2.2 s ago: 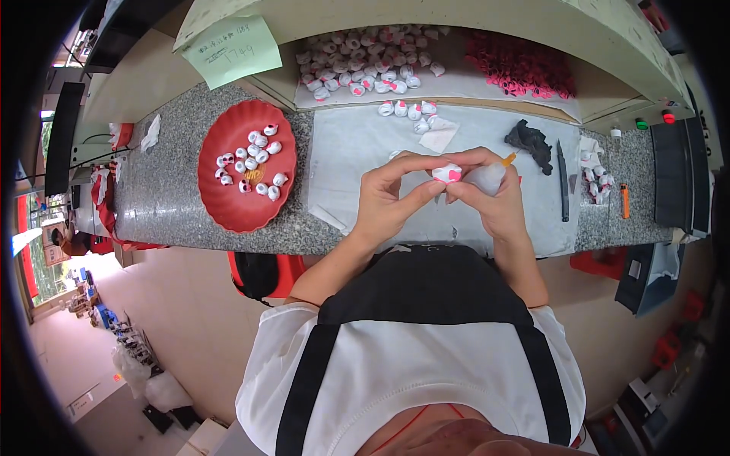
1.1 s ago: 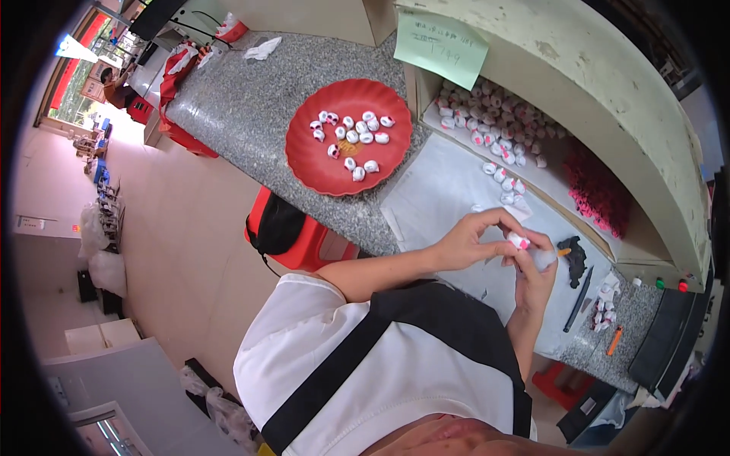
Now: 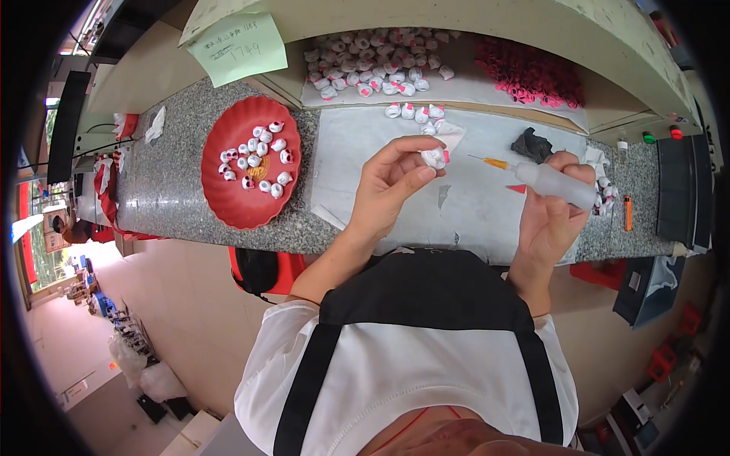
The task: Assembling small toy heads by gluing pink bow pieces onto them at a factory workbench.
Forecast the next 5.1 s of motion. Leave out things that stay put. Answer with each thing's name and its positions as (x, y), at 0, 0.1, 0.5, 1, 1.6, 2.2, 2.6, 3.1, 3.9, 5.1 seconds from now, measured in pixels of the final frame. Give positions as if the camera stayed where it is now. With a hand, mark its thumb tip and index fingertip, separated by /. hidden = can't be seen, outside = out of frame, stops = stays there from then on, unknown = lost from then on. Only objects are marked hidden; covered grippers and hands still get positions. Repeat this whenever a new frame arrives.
glue bottle with orange nozzle: (550, 184) (542, 201) (511, 223) (507, 225) (506, 227) (504, 229) (511, 222) (522, 118) (507, 118) (489, 173)
white toy cat head with pink bow: (435, 158) (434, 160) (434, 164) (436, 165) (441, 167) (441, 170) (441, 167) (408, 149) (416, 149) (435, 166)
left hand: (434, 175)/(434, 148) (431, 176)/(431, 149) (429, 181)/(425, 143) (434, 183)/(430, 144) (436, 186)/(435, 148) (441, 189)/(443, 154) (439, 186)/(439, 150) (411, 166)/(401, 134) (415, 166)/(408, 135) (434, 185)/(435, 156)
right hand: (548, 194)/(571, 170) (529, 216)/(564, 189) (481, 242)/(534, 216) (475, 245)/(529, 217) unknown

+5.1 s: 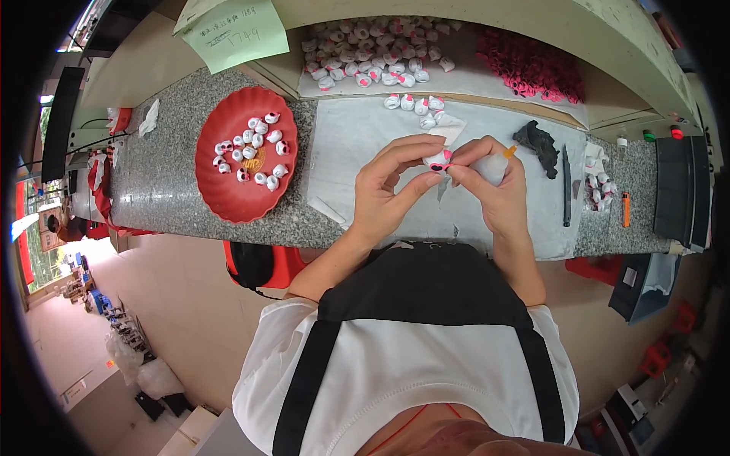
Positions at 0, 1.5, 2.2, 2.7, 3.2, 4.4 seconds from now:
glue bottle with orange nozzle: (492, 166) (486, 181) (486, 184) stops
white toy cat head with pink bow: (437, 158) (444, 177) (444, 181) (449, 180) (447, 170) (450, 177)
left hand: (436, 178)/(438, 148) (436, 192)/(439, 166) (433, 195)/(432, 168) (427, 189)/(424, 170) (424, 178)/(426, 159) (433, 187)/(435, 164)
right hand: (454, 172)/(460, 166) (451, 194)/(444, 161) (449, 195)/(443, 164) (445, 197)/(440, 169) (447, 185)/(438, 155) (447, 193)/(445, 162)

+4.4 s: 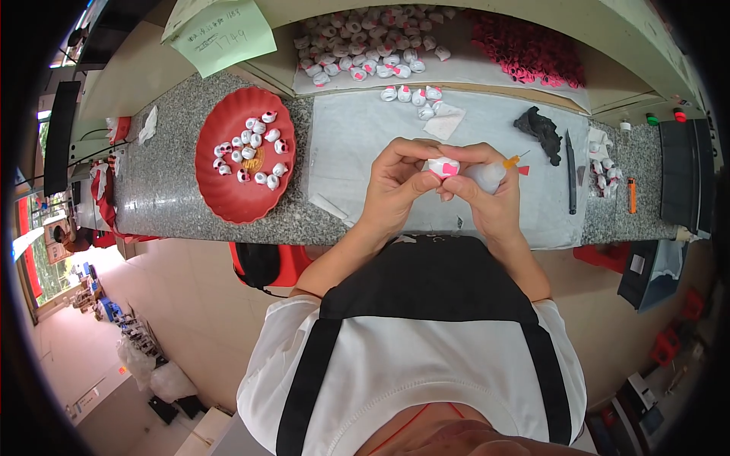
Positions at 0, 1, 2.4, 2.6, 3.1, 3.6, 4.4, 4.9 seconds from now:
glue bottle with orange nozzle: (487, 176) (476, 163) (526, 209) (522, 210) (522, 211) (527, 211) (516, 213) (526, 208)
white toy cat head with pink bow: (444, 168) (321, 131) (223, 136) stops
white toy cat head with pink bow: (425, 112) (425, 112) (437, 147) (439, 150) (443, 150) (442, 151) (448, 157) (449, 155)
left hand: (432, 178)/(433, 155) (325, 139)/(316, 123) (437, 167)/(427, 128) (438, 169)/(429, 130) (442, 171)/(433, 131) (441, 172)/(434, 132) (449, 177)/(448, 144) (448, 177)/(445, 140)
right hand: (447, 184)/(443, 153) (445, 170)/(456, 124) (494, 230)/(550, 198) (486, 231)/(546, 201) (485, 231)/(544, 201) (501, 233)/(550, 202) (486, 234)/(540, 202) (497, 228)/(550, 200)

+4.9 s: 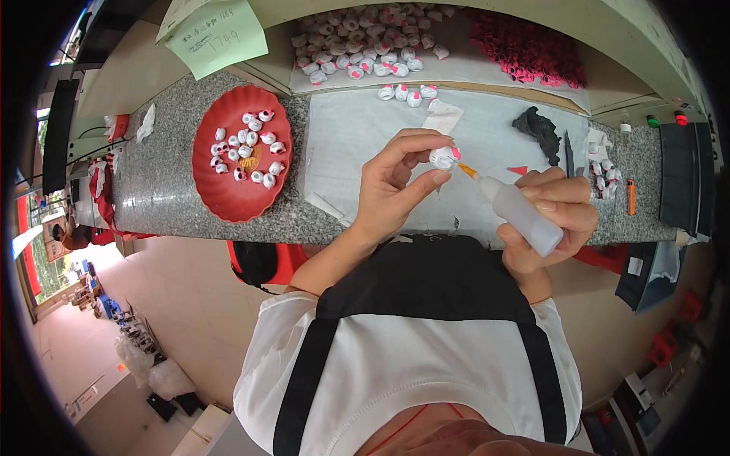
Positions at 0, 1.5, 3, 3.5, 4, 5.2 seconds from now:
glue bottle with orange nozzle: (521, 213) (505, 114) (489, 162) (478, 167) (491, 170) (506, 163)
white toy cat head with pink bow: (445, 157) (378, 138) (430, 148) (432, 164) (443, 171) (406, 225)
tiny pink toy sunglasses: hidden hidden (429, 155) (435, 172) hidden hidden
left hand: (444, 179)/(441, 141) (411, 135)/(404, 99) (432, 167)/(429, 132) (424, 180)/(425, 146) (433, 186)/(437, 155) (450, 196)/(453, 167)
right hand: (492, 233)/(546, 205) (476, 114)/(477, 111) (448, 161)/(455, 153) (435, 181)/(437, 145) (447, 186)/(449, 158) (470, 171)/(474, 142)

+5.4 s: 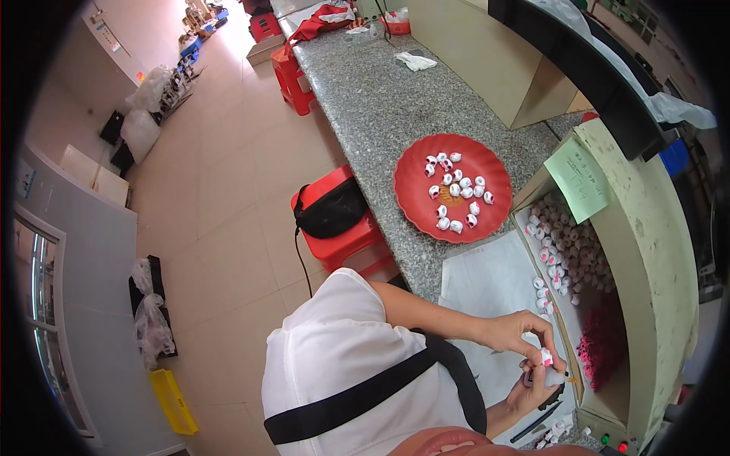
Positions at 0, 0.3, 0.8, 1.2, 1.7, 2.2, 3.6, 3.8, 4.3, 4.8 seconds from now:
glue bottle with orange nozzle: (551, 377) (552, 387) (551, 374) (543, 376) (543, 367) (557, 377) (571, 407) (567, 410) (551, 403) (550, 404)
white toy cat head with pink bow: (545, 358) (544, 369) (547, 353) (541, 352) (541, 341) (475, 217) stops
white toy cat head with pink bow: (549, 320) (549, 320) (549, 320) (549, 320) (549, 320) (549, 320) (549, 337) stops
left hand: (538, 365)/(548, 356) (535, 370)/(547, 364) (531, 354)/(545, 346) (529, 356)/(544, 345) (528, 344)/(539, 334) (513, 273)/(528, 265) (540, 343)/(552, 337) (539, 346)/(557, 333) (534, 352)/(551, 331) (536, 353)/(550, 331)
right hand: (541, 365)/(552, 356) (539, 375)/(553, 365) (534, 361)/(546, 348) (530, 359)/(543, 348) (530, 353)/(544, 339) (545, 377)/(570, 364) (570, 411)/(578, 407) (562, 413)/(577, 411) (534, 403)/(558, 410) (535, 402)/(558, 410)

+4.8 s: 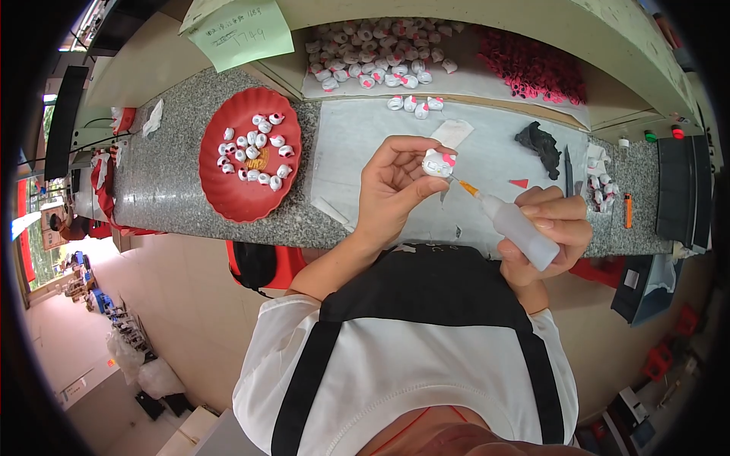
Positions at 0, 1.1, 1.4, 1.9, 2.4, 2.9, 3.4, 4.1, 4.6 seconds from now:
glue bottle with orange nozzle: (520, 230) (512, 229) (515, 230) (523, 224) (509, 76) (499, 67) (527, 163) (503, 172) (486, 183)
white toy cat head with pink bow: (439, 163) (446, 169) (444, 167) (441, 161) (378, 137) (389, 141) (440, 146) (448, 160) (447, 164)
tiny pink toy sunglasses: hidden hidden hidden hidden hidden hidden (485, 157) (451, 167) (451, 173)
left hand: (445, 183)/(433, 144) (454, 189)/(445, 151) (451, 187)/(445, 148) (445, 181)/(438, 144) (390, 154)/(370, 125) (398, 158)/(382, 129) (445, 165)/(434, 130) (448, 171)/(449, 146) (442, 177)/(441, 152)
right hand: (495, 252)/(542, 223) (484, 248)/(535, 223) (485, 250)/(537, 220) (502, 240)/(548, 213) (496, 79)/(502, 66) (492, 68)/(498, 62) (489, 163)/(496, 154) (465, 172)/(470, 165) (452, 185)/(463, 155)

